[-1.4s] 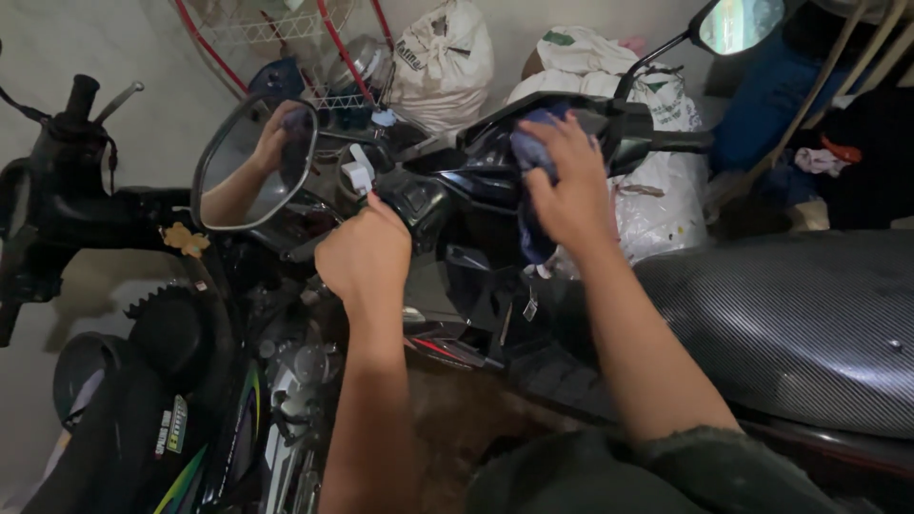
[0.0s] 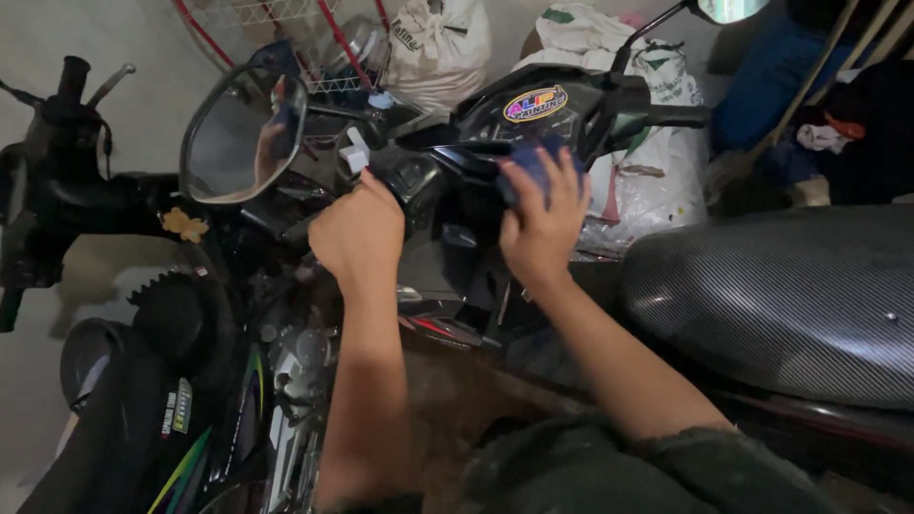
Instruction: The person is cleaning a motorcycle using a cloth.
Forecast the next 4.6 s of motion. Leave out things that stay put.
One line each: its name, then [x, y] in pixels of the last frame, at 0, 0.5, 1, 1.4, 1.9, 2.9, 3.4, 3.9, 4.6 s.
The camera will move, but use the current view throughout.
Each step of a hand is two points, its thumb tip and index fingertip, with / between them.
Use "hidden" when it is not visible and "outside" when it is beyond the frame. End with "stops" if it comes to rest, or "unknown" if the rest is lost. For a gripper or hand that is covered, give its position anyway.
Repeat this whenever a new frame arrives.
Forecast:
blue cleaning cloth: [537, 166] [489, 176] [580, 179] [530, 197] [590, 180] [583, 174] [550, 192] [582, 174] [610, 144]
right hand: [511, 213]/[497, 168] [477, 225]/[439, 182] [570, 212]/[577, 157] [525, 225]/[517, 181] [579, 207]/[585, 156] [578, 199]/[587, 151] [528, 228]/[518, 188] [578, 206]/[579, 159] [612, 135]/[627, 96]

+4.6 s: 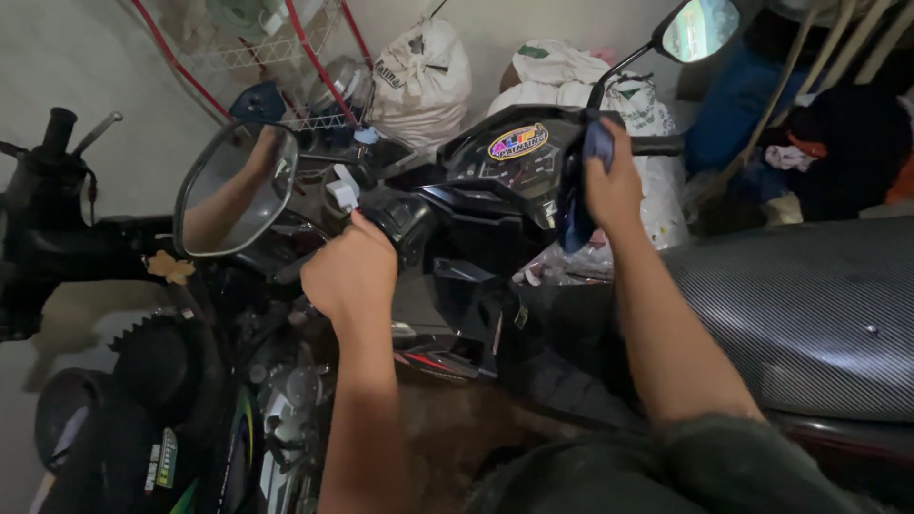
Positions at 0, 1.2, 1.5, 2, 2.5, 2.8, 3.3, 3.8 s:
blue cleaning cloth: [590, 168] [578, 146] [546, 167] [502, 203] [547, 184] [519, 214] [520, 208] [517, 186]
right hand: [592, 160]/[603, 123] [583, 155]/[579, 122] [550, 188]/[545, 149] [481, 243]/[461, 204] [557, 205]/[557, 160] [498, 246]/[481, 202] [494, 254]/[475, 213] [511, 219]/[501, 169]

